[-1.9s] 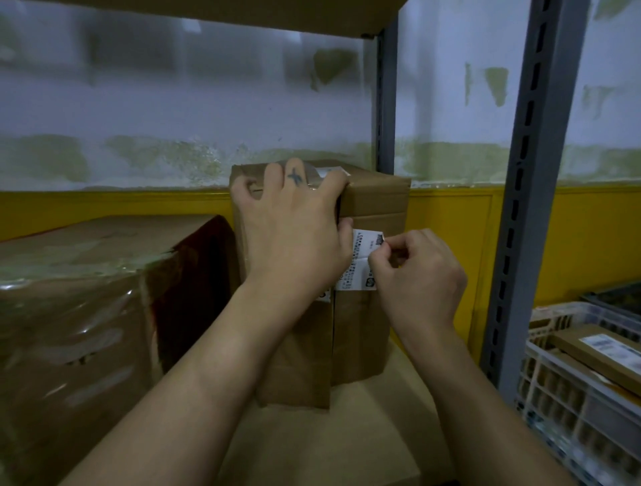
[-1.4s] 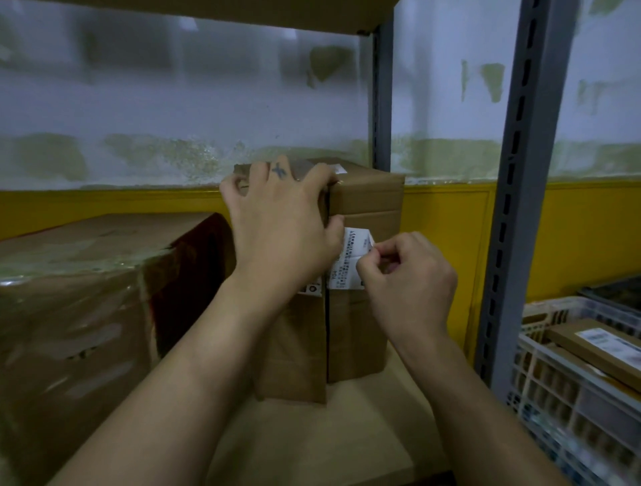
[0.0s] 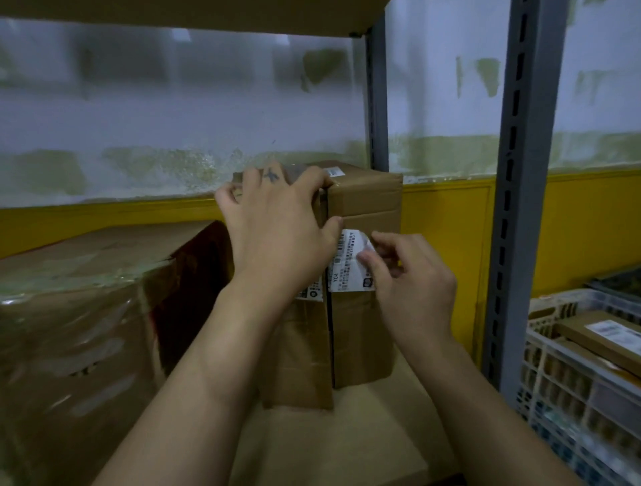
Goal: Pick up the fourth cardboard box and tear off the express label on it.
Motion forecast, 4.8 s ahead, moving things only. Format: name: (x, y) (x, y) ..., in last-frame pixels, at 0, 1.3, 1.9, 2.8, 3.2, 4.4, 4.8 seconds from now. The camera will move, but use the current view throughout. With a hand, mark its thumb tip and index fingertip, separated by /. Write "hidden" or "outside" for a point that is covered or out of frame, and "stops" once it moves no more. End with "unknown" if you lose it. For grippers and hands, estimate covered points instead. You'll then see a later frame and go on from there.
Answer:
white express label piece: (351, 263) (341, 268) (338, 269) (339, 273) (346, 269) (347, 271) (350, 267)
left hand: (341, 205)/(324, 170) (349, 202)/(321, 179) (343, 204)/(317, 179) (344, 205)/(317, 180) (348, 198)/(323, 183) (350, 198)/(325, 174) (350, 197)/(328, 173)
right hand: (360, 252)/(374, 236) (359, 272)/(358, 279) (358, 280)/(357, 287) (360, 294)/(357, 299) (395, 299)/(411, 260) (363, 276)/(364, 286) (361, 278)/(358, 283)

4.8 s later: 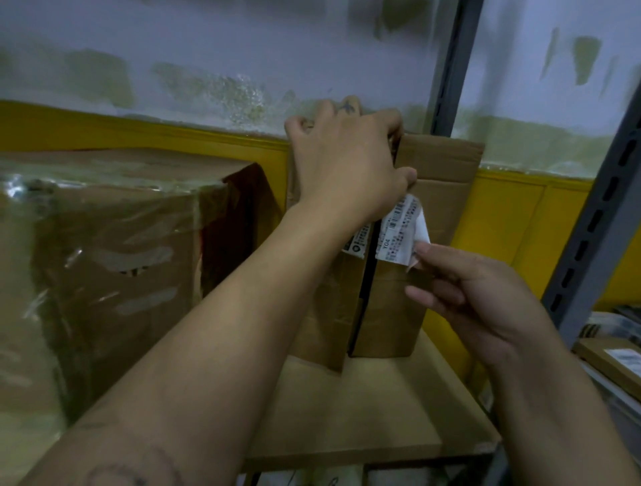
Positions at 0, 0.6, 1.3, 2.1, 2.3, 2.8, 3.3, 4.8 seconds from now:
white express label piece: (402, 233) (400, 230) (401, 228) (409, 228) (410, 227) (403, 227) (393, 220) (390, 223)
left hand: (419, 157)/(398, 126) (416, 154)/(391, 128) (419, 157)/(393, 128) (419, 154)/(394, 126) (420, 156)/(393, 127) (416, 146)/(392, 135) stops
right hand: (413, 245)/(405, 251) (508, 247)/(495, 211) (407, 249)/(418, 284) (436, 225)/(430, 264) (413, 231)/(410, 263) (431, 202)/(433, 206) (400, 219)/(397, 229) (394, 229)/(393, 233)

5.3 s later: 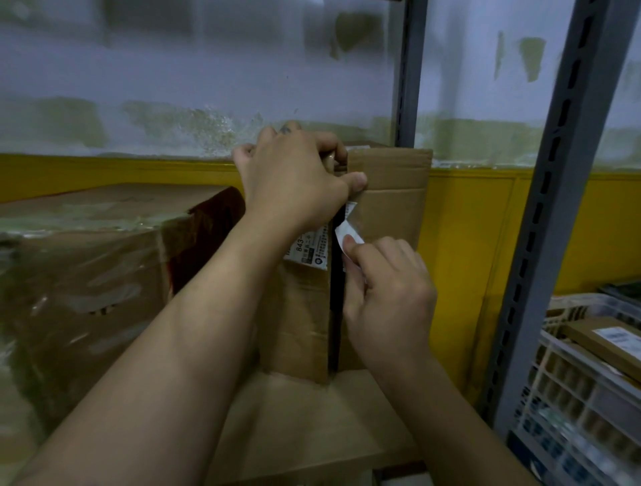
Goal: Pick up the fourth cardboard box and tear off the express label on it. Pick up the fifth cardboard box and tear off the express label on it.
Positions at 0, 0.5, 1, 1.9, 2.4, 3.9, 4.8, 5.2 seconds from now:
brown cardboard box with loose flaps: (335, 261) (332, 259) (330, 255) (323, 253) (309, 261) stops
white express label piece: (349, 238) (348, 252) (363, 283) (394, 274) (456, 293) (491, 383) outside hidden
left hand: (368, 162)/(345, 153) (364, 163)/(342, 152) (364, 165)/(341, 154) (361, 171)/(329, 122) (432, 282)/(431, 298) (453, 357)/(465, 356) outside outside
right hand: (355, 250)/(352, 250) (354, 266)/(349, 259) (371, 306)/(359, 289) (409, 273)/(409, 252) (484, 280)/(475, 265) (522, 377)/(518, 336) outside outside

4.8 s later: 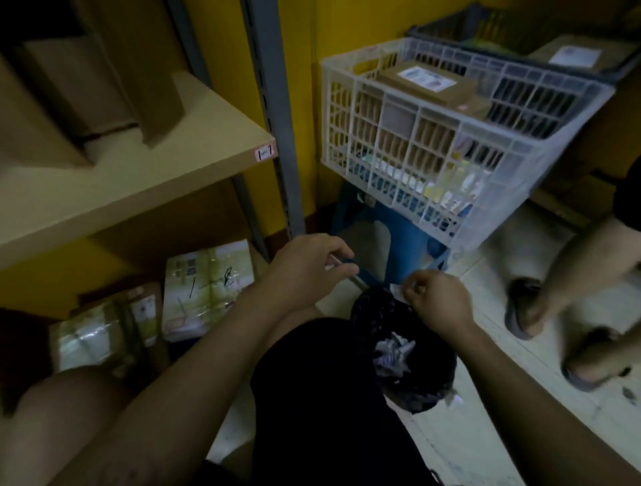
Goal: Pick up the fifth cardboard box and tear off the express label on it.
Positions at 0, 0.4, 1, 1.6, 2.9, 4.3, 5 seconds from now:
brown cardboard box with loose flaps: (80, 75) (80, 75) (80, 75) (80, 75) (97, 44) (78, 27) (74, 13)
left hand: (359, 264)/(353, 255) (352, 274)/(347, 261) (115, 111)/(103, 77) unknown
right hand: (411, 285)/(405, 286) (390, 302)/(389, 280) (158, 124)/(151, 62) outside outside outside outside

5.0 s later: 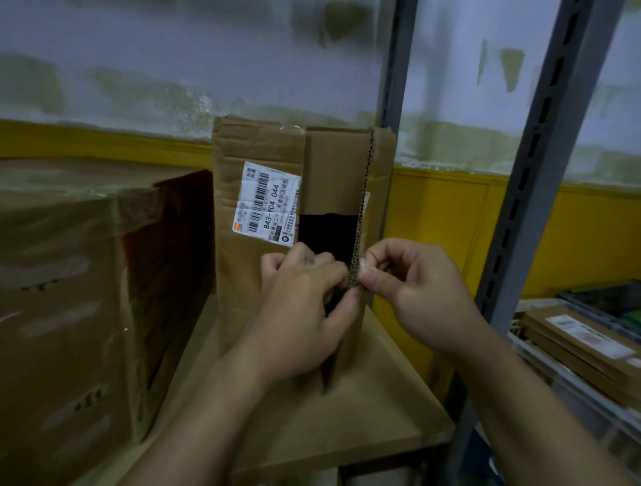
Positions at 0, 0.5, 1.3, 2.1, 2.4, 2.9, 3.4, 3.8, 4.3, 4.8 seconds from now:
brown cardboard box with loose flaps: (298, 240) (298, 244) (307, 252) (299, 257) (300, 259) (310, 260) (307, 265) (296, 265) (298, 269) (309, 262)
left hand: (359, 285)/(336, 302) (338, 283)/(322, 309) (374, 298)/(367, 293) (349, 313)/(350, 291) (358, 300)/(370, 268) (344, 305)/(364, 269) (335, 310)/(358, 283) (344, 307)/(365, 280) (353, 298)/(368, 274) (362, 235)/(355, 221)
right hand: (354, 269)/(359, 279) (342, 277)/(348, 280) (382, 284)/(378, 293) (324, 278)/(345, 288) (348, 268)/(355, 292) (355, 279)/(362, 297) (305, 285)/(349, 292) (334, 272)/(349, 301) (349, 274)/(374, 305) (322, 279)/(309, 284)

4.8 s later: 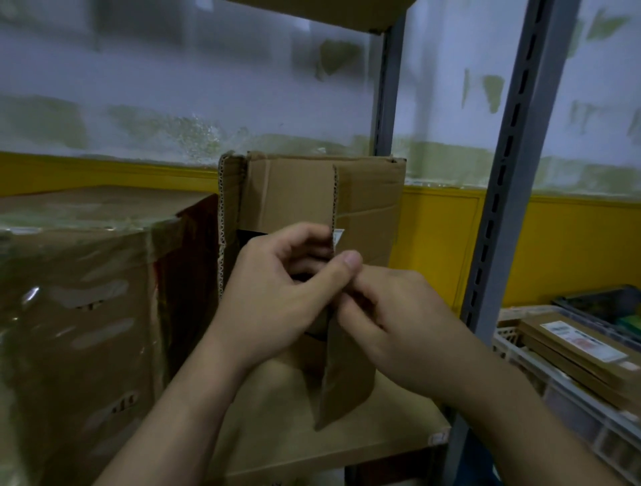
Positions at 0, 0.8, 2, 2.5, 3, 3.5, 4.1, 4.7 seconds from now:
brown cardboard box with loose flaps: (312, 281) (314, 272) (321, 273) (320, 274) (324, 275) stops
left hand: (356, 257)/(350, 244) (303, 206)/(308, 211) (297, 213)/(282, 240) (276, 228)/(277, 243) (284, 216)/(291, 216) (284, 225)/(263, 248) (295, 207)/(286, 241) (272, 221)/(277, 210)
right hand: (324, 294)/(313, 299) (342, 263)/(381, 215) (291, 195)/(301, 173) (281, 196)/(293, 171) (291, 188)/(302, 163) (290, 189)/(302, 164) (296, 181)/(309, 159) (299, 178)/(312, 153)

